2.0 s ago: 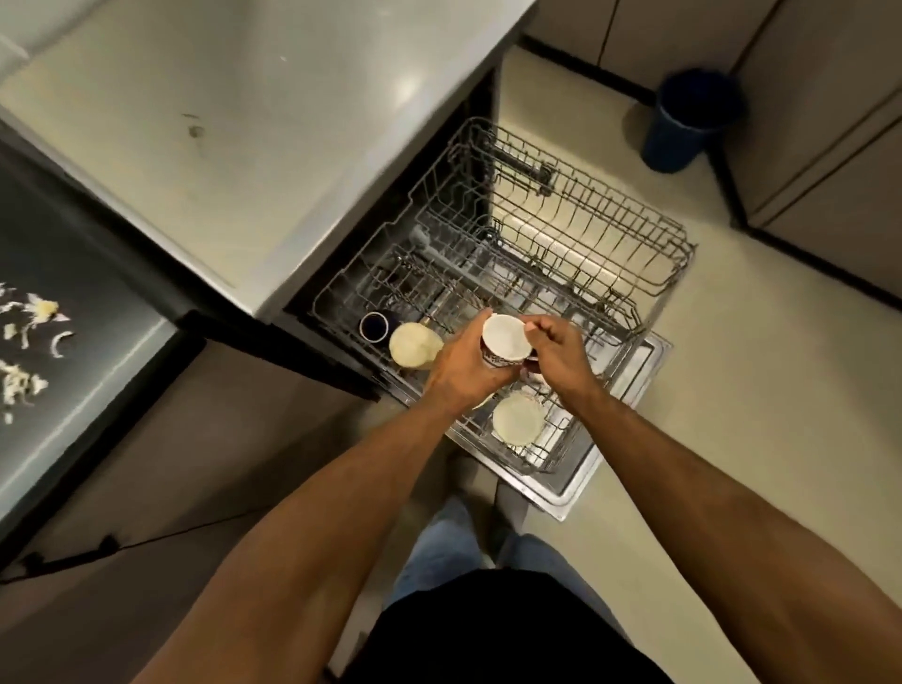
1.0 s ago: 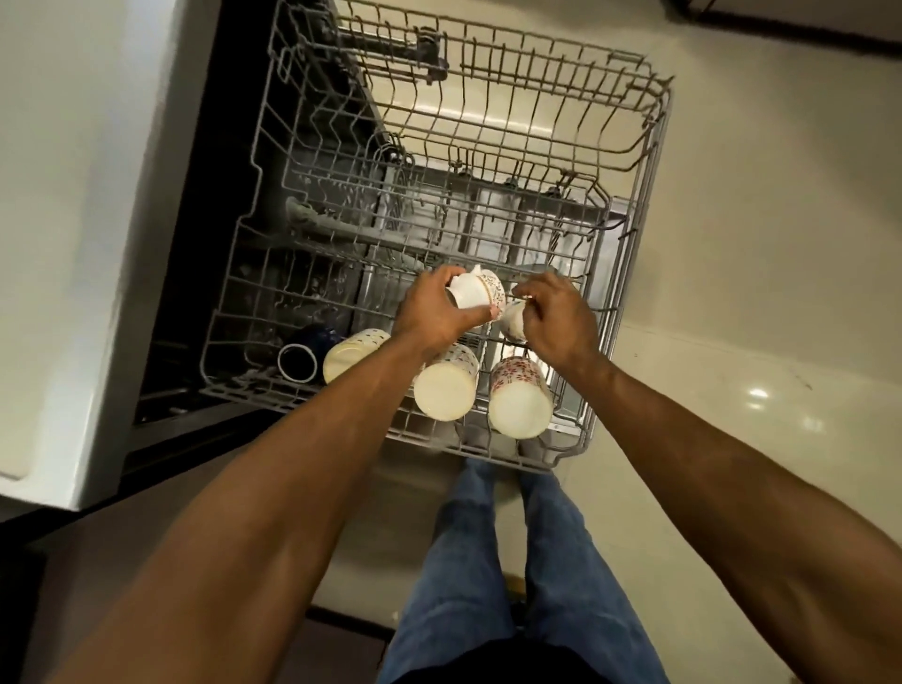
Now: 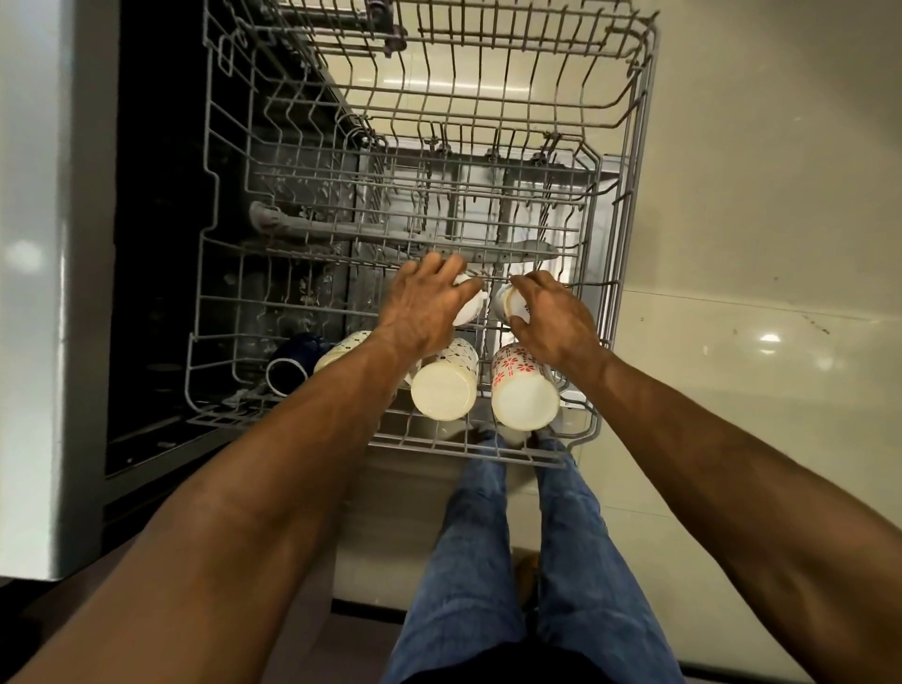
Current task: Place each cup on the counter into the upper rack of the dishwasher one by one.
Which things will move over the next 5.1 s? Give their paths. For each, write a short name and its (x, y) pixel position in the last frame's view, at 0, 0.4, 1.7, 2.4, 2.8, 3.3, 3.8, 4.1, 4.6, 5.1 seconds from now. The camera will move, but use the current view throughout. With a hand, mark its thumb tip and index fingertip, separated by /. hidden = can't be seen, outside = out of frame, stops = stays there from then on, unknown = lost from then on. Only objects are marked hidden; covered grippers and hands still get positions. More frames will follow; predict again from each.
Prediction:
left hand: (446, 321)/(477, 271) (464, 318)/(478, 265) (323, 341)/(244, 243) outside outside outside outside outside outside outside
right hand: (513, 316)/(514, 267) (512, 315)/(515, 268) (391, 326)/(380, 200) outside outside outside outside outside outside outside

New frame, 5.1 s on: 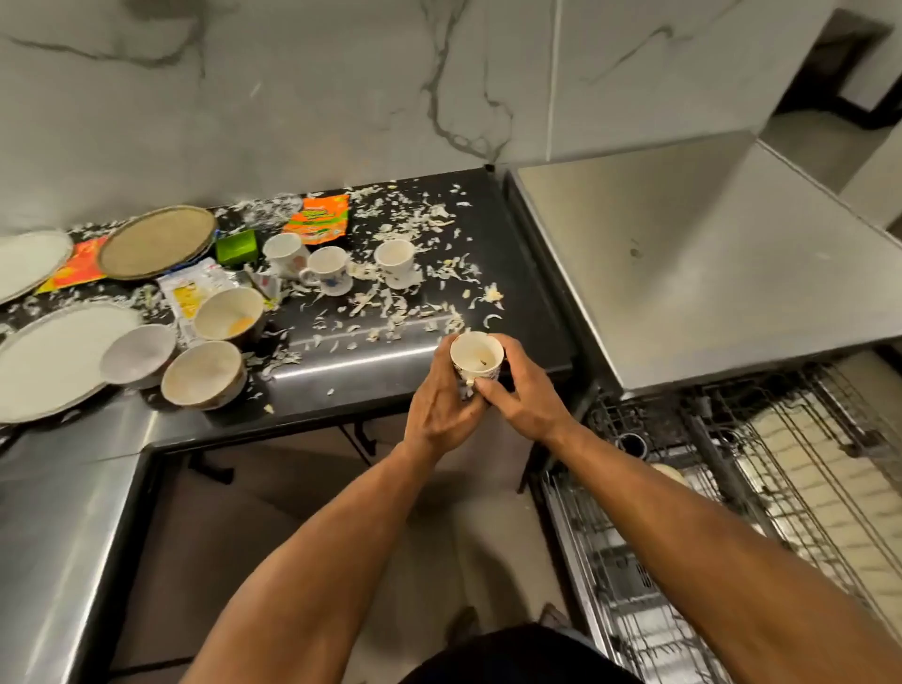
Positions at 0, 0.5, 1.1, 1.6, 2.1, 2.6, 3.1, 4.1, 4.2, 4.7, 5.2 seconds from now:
small white cup with orange flowers: (476, 360) (683, 446) (832, 545) (782, 541) (757, 520) (738, 516) (728, 519) (724, 511) (724, 511) (724, 511) hidden
left hand: (491, 383)/(463, 334) (700, 477)/(671, 409) (843, 581)/(828, 511) (790, 570)/(787, 509) (752, 542)/(753, 505) (736, 528)/(737, 494) (728, 536)/(726, 498) (771, 516)/(783, 482) (789, 509)/(798, 470) (792, 408)/(785, 354) (591, 346)/(570, 294)
right hand: (474, 379)/(480, 338) (679, 468)/(688, 424) (847, 558)/(839, 525) (786, 542)/(789, 535) (779, 537)/(778, 534) (758, 573)/(770, 562) (745, 578)/(768, 561) (800, 556)/(828, 538) (816, 545)/(844, 524) (827, 436)/(850, 399) (629, 362)/(637, 318)

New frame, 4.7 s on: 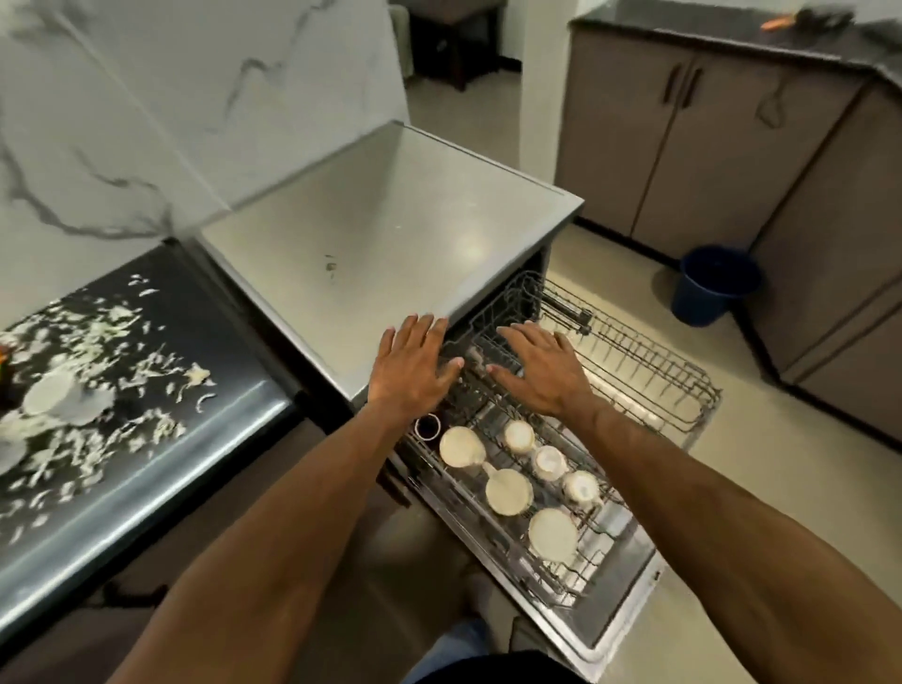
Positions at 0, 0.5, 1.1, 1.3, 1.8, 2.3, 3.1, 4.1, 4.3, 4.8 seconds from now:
small white cup with blue flowers: hidden outside outside outside outside outside (56, 437) (458, 431) (499, 430) (511, 425)
left hand: (458, 353)/(441, 312) (263, 392)/(225, 353) (2, 501)/outside outside outside outside (15, 448)/(44, 432) (434, 422)/(446, 415) (476, 417)/(488, 411) (496, 416)/(504, 408)
right hand: (489, 362)/(500, 322) (299, 390)/(305, 342) (59, 467)/(61, 416) outside outside outside (46, 467)/(55, 408) (434, 445)/(453, 408) (470, 438)/(489, 413) (495, 430)/(510, 419)

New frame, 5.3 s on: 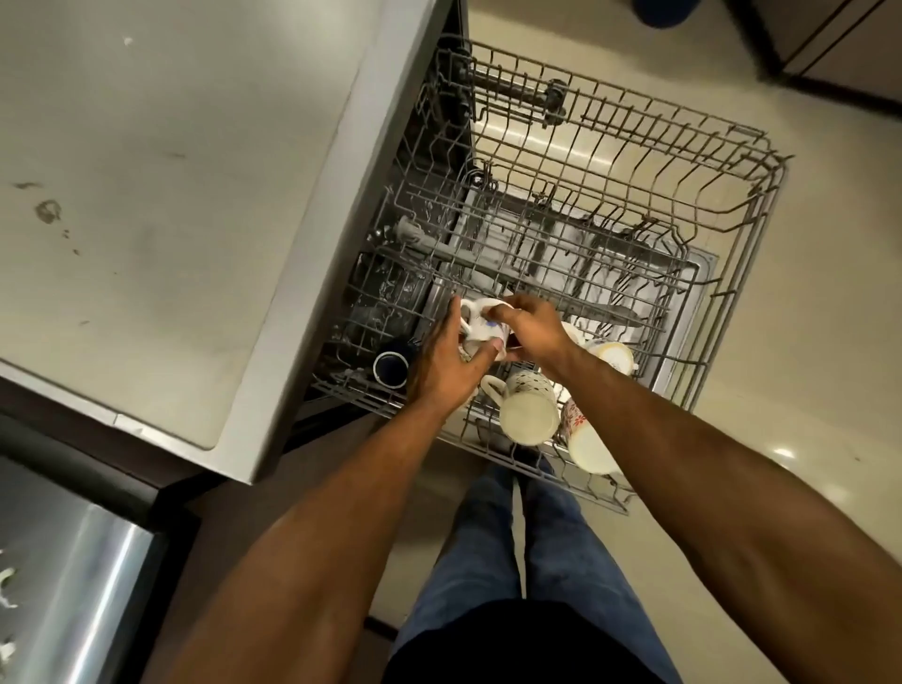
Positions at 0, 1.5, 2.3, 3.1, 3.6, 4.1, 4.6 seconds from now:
small white cup with blue flowers: (485, 326) (477, 307) (473, 307) (471, 319) (469, 328) stops
left hand: (494, 338)/(454, 289) (491, 328)/(464, 292) (483, 324)/(452, 283) (507, 294)/(483, 212) (366, 373)/(241, 267) outside outside
right hand: (487, 314)/(492, 309) (514, 339)/(519, 298) (522, 343)/(528, 292) (550, 292)/(570, 224) (418, 377)/(409, 229) outside/(79, 484) outside

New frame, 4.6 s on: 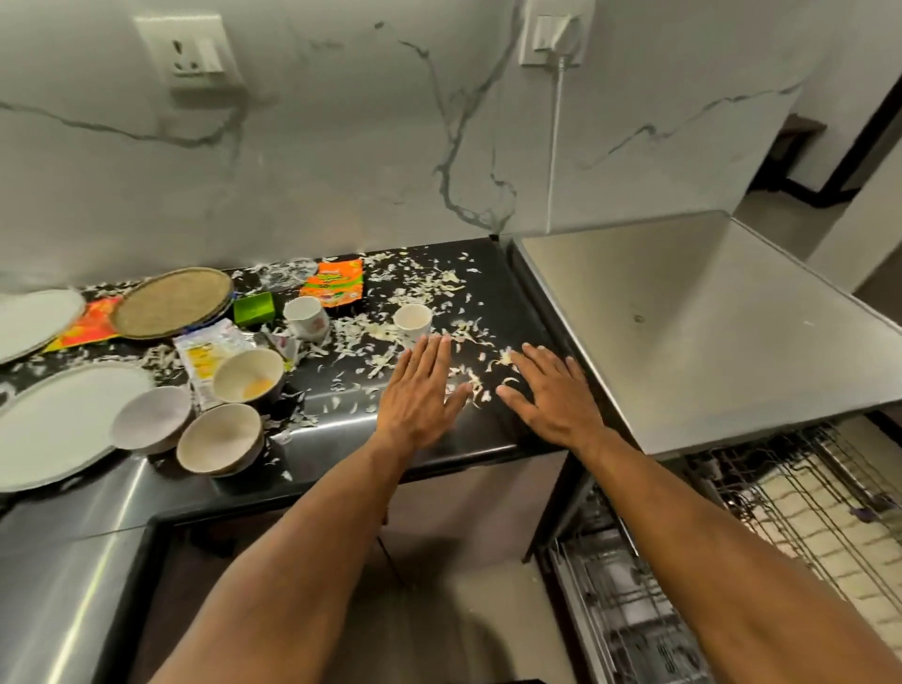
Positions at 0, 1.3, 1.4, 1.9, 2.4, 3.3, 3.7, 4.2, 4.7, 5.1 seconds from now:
small white faceted cup: (306, 317) (308, 314) (308, 315) (309, 310) (315, 303) (389, 392) (483, 439) (694, 531) (813, 573) (802, 553)
left hand: (471, 380)/(443, 333) (307, 328)/(275, 293) (309, 327)/(280, 294) (313, 327)/(294, 295) (321, 323)/(299, 288) (398, 418)/(372, 364) (498, 474)/(478, 410) (700, 575)/(677, 487) (825, 614)/(807, 530) (806, 579)/(810, 521)
right hand: (500, 387)/(512, 350) (308, 327)/(312, 277) (307, 330)/(310, 280) (304, 321)/(301, 291) (305, 319)/(306, 289) (377, 417)/(385, 374) (473, 467)/(482, 420) (702, 567)/(695, 509) (811, 597)/(818, 557) (804, 550)/(809, 542)

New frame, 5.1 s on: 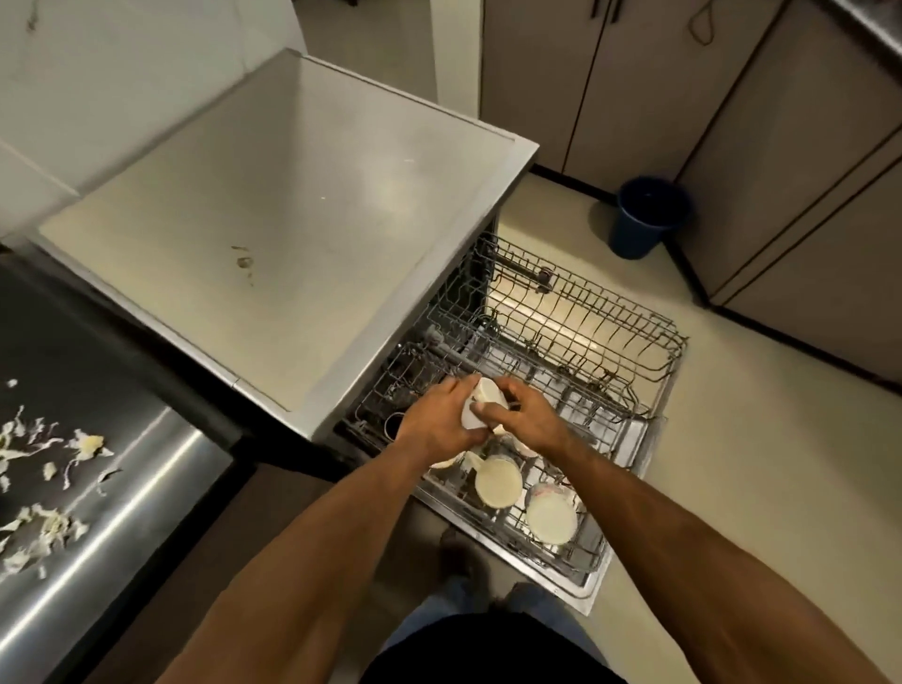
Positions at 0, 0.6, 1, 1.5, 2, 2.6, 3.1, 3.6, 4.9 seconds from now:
small white faceted cup: (482, 403) (465, 386) (448, 371) (439, 373) (441, 374) (439, 373) (442, 370) hidden hidden
left hand: (490, 428)/(476, 368) (488, 399)/(460, 368) (454, 389)/(440, 352) (441, 387)/(432, 353) (448, 388)/(433, 357) (450, 379)/(423, 352) (459, 386)/(438, 358) (486, 343)/(460, 301) outside
right hand: (476, 408)/(483, 389) (475, 378)/(472, 381) (483, 370)/(484, 370) (486, 404)/(492, 388) (486, 406)/(491, 386) (483, 407)/(492, 385) (489, 398)/(500, 381) (507, 329)/(514, 302) outside

